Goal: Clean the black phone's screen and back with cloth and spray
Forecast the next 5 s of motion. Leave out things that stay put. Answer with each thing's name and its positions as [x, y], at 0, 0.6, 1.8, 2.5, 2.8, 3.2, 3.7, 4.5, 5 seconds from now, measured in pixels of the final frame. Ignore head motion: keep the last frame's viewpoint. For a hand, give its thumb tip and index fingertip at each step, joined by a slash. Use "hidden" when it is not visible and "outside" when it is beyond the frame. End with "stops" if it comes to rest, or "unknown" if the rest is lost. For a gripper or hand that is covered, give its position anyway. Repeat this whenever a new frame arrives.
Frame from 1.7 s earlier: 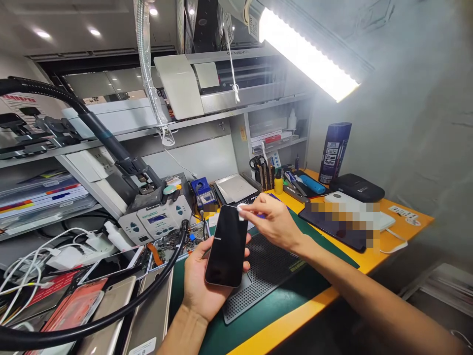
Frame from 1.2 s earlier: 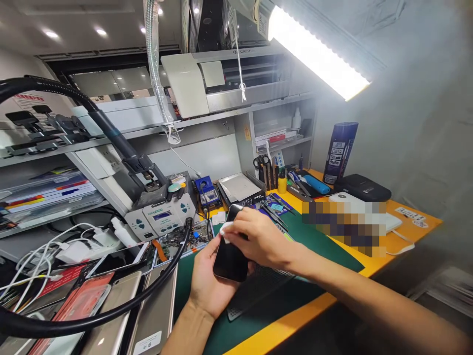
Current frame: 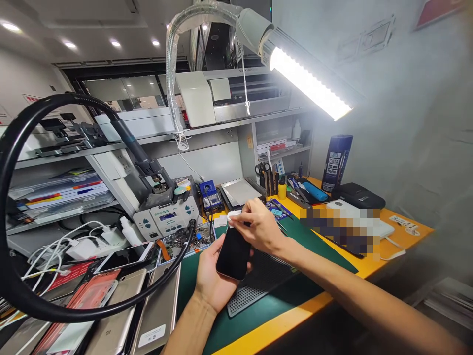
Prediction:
black smartphone: [234, 250] [230, 246] [224, 239] [233, 243] [233, 245] [235, 246] [242, 253] [242, 252] [225, 239]
small white cleaning cloth: [234, 218] [237, 236] [247, 256] [248, 226] [261, 208] [246, 229] [273, 217] [277, 214] [300, 198]
left hand: [228, 237]/[239, 233] [223, 235]/[233, 234] [216, 232]/[230, 225] [226, 235]/[238, 229] [227, 235]/[241, 230] [228, 237]/[241, 233] [231, 243]/[254, 241] [234, 241]/[254, 240] [218, 233]/[230, 225]
right hand: [232, 222]/[231, 223] [244, 244]/[234, 244] [262, 266]/[242, 259] [261, 232]/[245, 229] [268, 210]/[255, 207] [259, 235]/[243, 231] [278, 217]/[268, 214] [275, 211]/[270, 214] [298, 195]/[296, 197]

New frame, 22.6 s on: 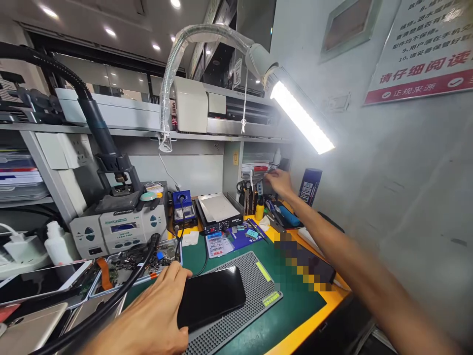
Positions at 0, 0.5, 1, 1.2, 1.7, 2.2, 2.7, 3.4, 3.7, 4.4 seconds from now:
black smartphone: [210, 297] [210, 291] [211, 289] [211, 288] [217, 282] [210, 275] [215, 270] [217, 271] [218, 271] [225, 282]
left hand: [182, 320]/[194, 284] [183, 317]/[196, 261] [185, 318]/[192, 260] [184, 315]/[192, 259] [188, 302]/[184, 260] [186, 278]/[181, 262] [183, 283]/[178, 253] [188, 285]/[171, 250] [189, 291]/[168, 250] [194, 314]/[166, 259]

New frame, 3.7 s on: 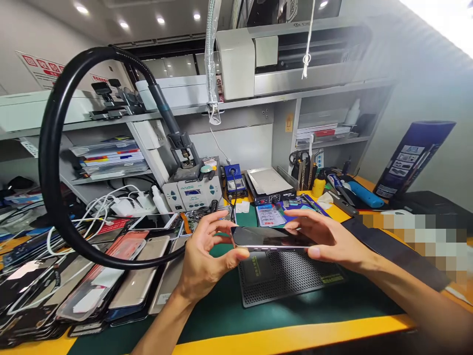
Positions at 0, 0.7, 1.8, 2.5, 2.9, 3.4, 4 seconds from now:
black smartphone: [272, 240] [278, 251] [279, 255] [280, 251] [284, 249] [285, 246] [278, 233]
left hand: [246, 250]/[226, 214] [252, 270]/[225, 220] [259, 291]/[248, 245] [254, 284]/[250, 247] [258, 283]/[255, 251] [261, 282]/[249, 247] [245, 228]/[238, 211]
right hand: [309, 251]/[288, 215] [299, 279]/[278, 223] [299, 261]/[285, 213] [310, 262]/[297, 209] [315, 263]/[305, 209] [315, 261]/[308, 208] [312, 260]/[280, 232]

